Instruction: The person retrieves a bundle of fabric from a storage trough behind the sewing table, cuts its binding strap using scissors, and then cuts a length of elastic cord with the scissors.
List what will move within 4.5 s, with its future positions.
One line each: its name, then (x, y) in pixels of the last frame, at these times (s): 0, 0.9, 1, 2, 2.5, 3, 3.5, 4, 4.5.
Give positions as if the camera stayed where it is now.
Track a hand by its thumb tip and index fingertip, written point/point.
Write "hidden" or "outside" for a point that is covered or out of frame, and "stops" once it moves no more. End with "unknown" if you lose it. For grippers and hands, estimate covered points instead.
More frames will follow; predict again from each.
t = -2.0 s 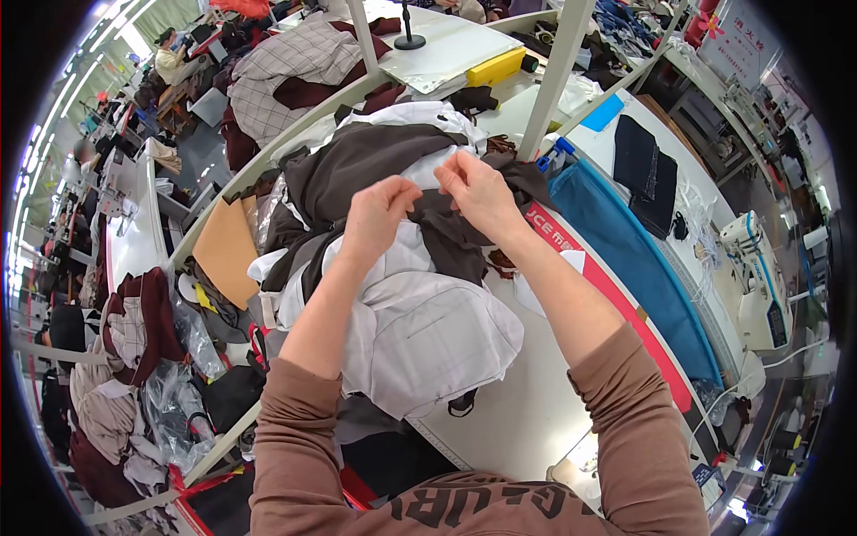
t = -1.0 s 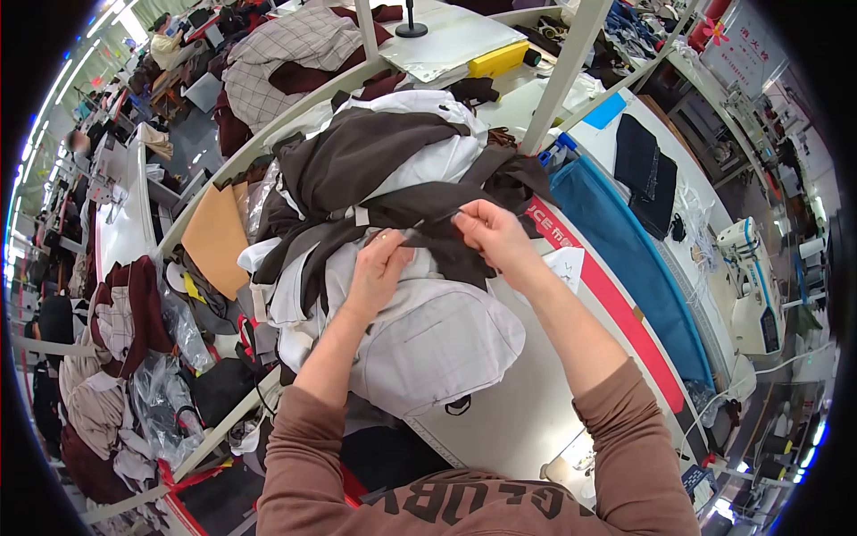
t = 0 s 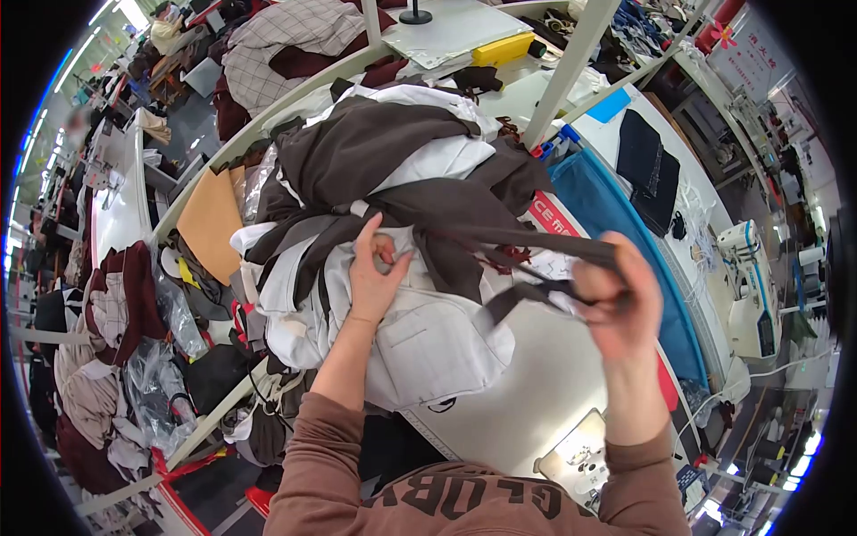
dark brown binding strap: (522, 248) (432, 314) (435, 317) (414, 340) (414, 340) (414, 340) (414, 340) (410, 291) (421, 397)
red-handled scissors: hidden hidden hidden outside outside outside (519, 464) (429, 349) (434, 335)
left hand: (411, 256)/(386, 220) (419, 252)/(409, 256) (419, 259)/(410, 264) (400, 218)/(373, 217) (408, 230)/(395, 240) (388, 227)/(377, 237) (409, 195)/(396, 232) (409, 190)/(400, 227) (400, 184)/(396, 226)
right hand: (598, 246)/(578, 244) (436, 242)/(432, 236) (439, 239)/(438, 237) (594, 517)/(597, 513) outside outside (483, 441)/(487, 397) (425, 310)/(407, 319) (419, 311)/(413, 302)

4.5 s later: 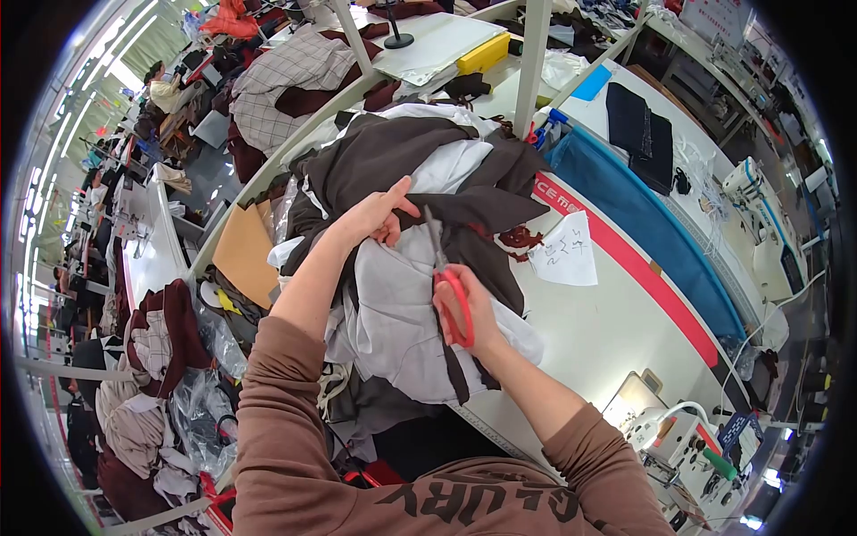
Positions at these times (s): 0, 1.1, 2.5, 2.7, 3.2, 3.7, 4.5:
bundle of brown and white fabric: (408, 241) (386, 197) (389, 204) (390, 205) (357, 175) stops
red-handled scissors: (446, 281) (598, 493) hidden hidden outside (659, 535) outside
white handwritten paper note: (565, 251) (565, 251) (504, 194) (493, 184) hidden hidden hidden
left hand: (407, 180)/(411, 220) (375, 169)/(386, 136) unknown
right hand: (439, 282)/(435, 279) (572, 509)/(588, 496) unknown

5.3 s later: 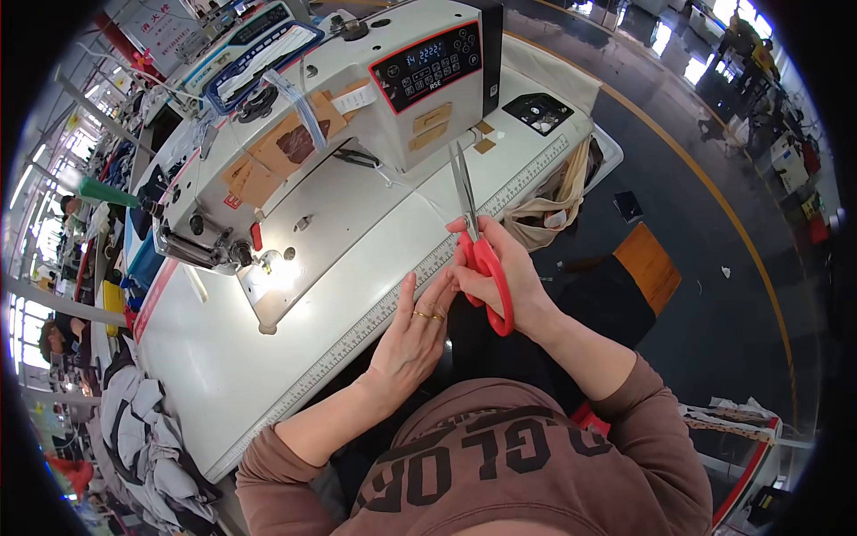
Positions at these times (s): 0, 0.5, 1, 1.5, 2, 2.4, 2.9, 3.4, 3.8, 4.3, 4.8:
red-handled scissors: (477, 248) (454, 254) (458, 255) (452, 258) (448, 260) (451, 259) (444, 261) (456, 252) (478, 254) (474, 308) (483, 315)
left hand: (434, 337)/(442, 293) (427, 337)/(439, 300) (440, 335)/(446, 314) (438, 337)/(442, 313) (435, 338)/(441, 306) (440, 342)/(448, 317) (436, 344)/(441, 316) (453, 359)/(462, 325) (455, 361)/(455, 328) (457, 345)/(451, 324) (452, 346)/(449, 334)
right hand: (454, 273)/(452, 232) (435, 283)/(429, 236) (436, 281)/(429, 238) (431, 289)/(424, 243) (432, 294)/(422, 248) (434, 287)/(422, 244) (432, 291)/(420, 250) (442, 268)/(429, 234) (459, 265)/(458, 240) (456, 342)/(464, 298) (458, 346)/(466, 301)

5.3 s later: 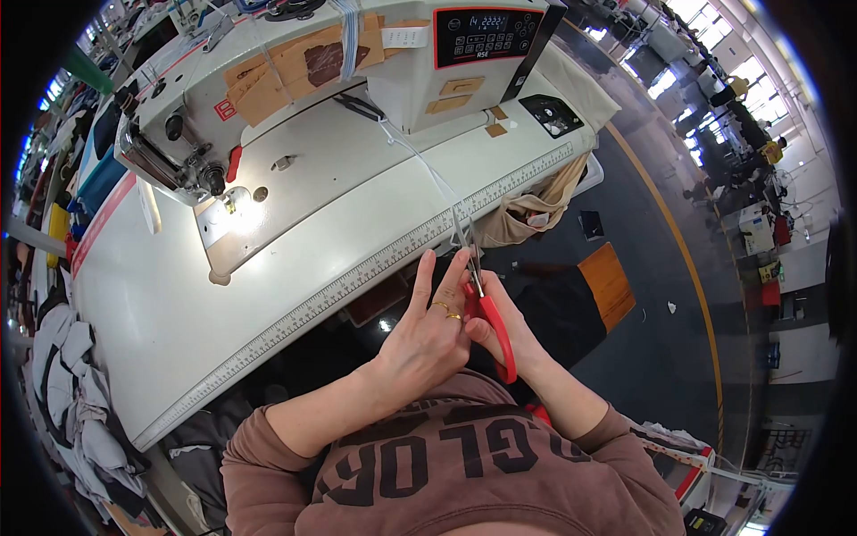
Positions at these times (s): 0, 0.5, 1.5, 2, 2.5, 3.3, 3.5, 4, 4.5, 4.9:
red-handled scissors: (482, 301) (485, 301) (486, 302) (487, 301) (488, 300) (488, 304) (492, 303) (498, 303) (569, 130) (528, 106)
left hand: (458, 332)/(453, 304) (467, 327)/(453, 312) (455, 332)/(451, 305) (428, 323)/(444, 289) (400, 312)/(434, 278) (379, 284)/(388, 270) (379, 280)/(388, 267) (389, 283)/(413, 267) (421, 310)/(438, 268) unknown
right hand: (457, 325)/(462, 278) (470, 321)/(466, 278) (472, 322)/(465, 286) (484, 324)/(465, 290) (490, 324)/(467, 293) (482, 326)/(470, 299) (479, 325)/(473, 302) (486, 311)/(477, 304) (566, 137)/(577, 119) (531, 96)/(537, 88)

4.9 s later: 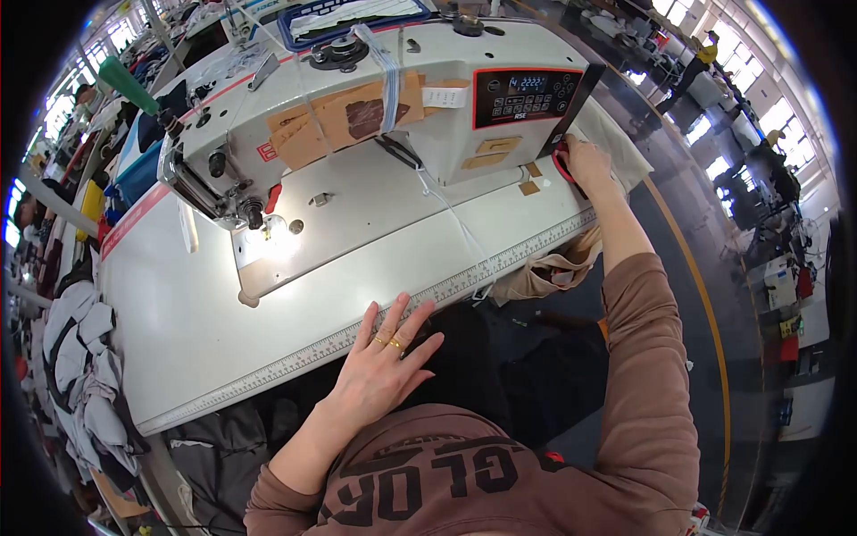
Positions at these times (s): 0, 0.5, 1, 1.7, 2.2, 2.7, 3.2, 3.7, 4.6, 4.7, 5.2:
right hand: (567, 153)/(573, 145) (551, 277)/(543, 272) (453, 314)/(444, 302) (453, 317)/(449, 315) (456, 308)/(451, 319) (458, 310)/(452, 321) (456, 315)/(451, 311) (448, 314)/(439, 307) unknown

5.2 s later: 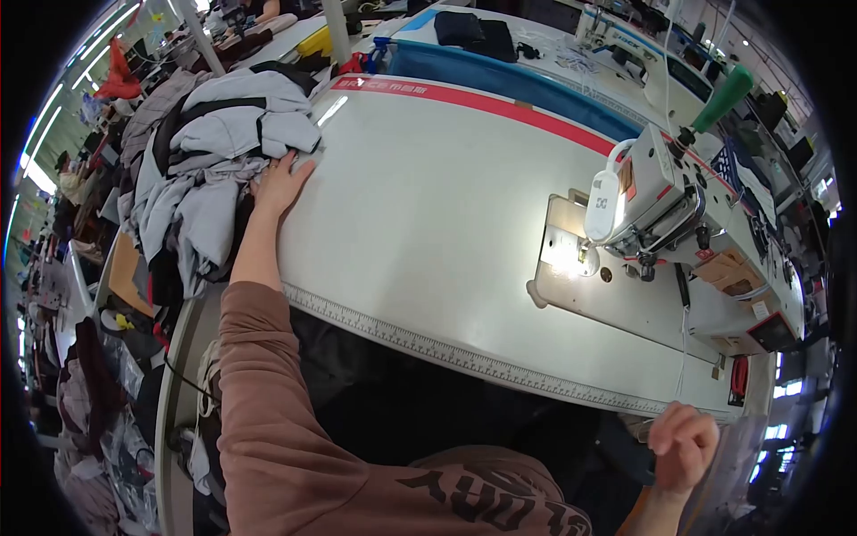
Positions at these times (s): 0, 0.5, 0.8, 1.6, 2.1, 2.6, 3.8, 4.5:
stack of black fabric pieces: (475, 35) (475, 35) (475, 35) (486, 16) (517, 35) outside stops
left hand: (313, 163)/(292, 150) (359, 146)/(340, 136) (436, 108)/(434, 92) (490, 56)/(492, 40) (524, 43)/(532, 43) (529, 61)/(532, 65) (537, 78)/(538, 73) unknown
right hand: (683, 439)/(676, 440) (562, 331)/(549, 310) (495, 284)/(486, 246) (505, 276)/(488, 245) (513, 277)/(483, 254) (509, 271)/(485, 250) (501, 282)/(492, 235) (627, 379)/(623, 365)

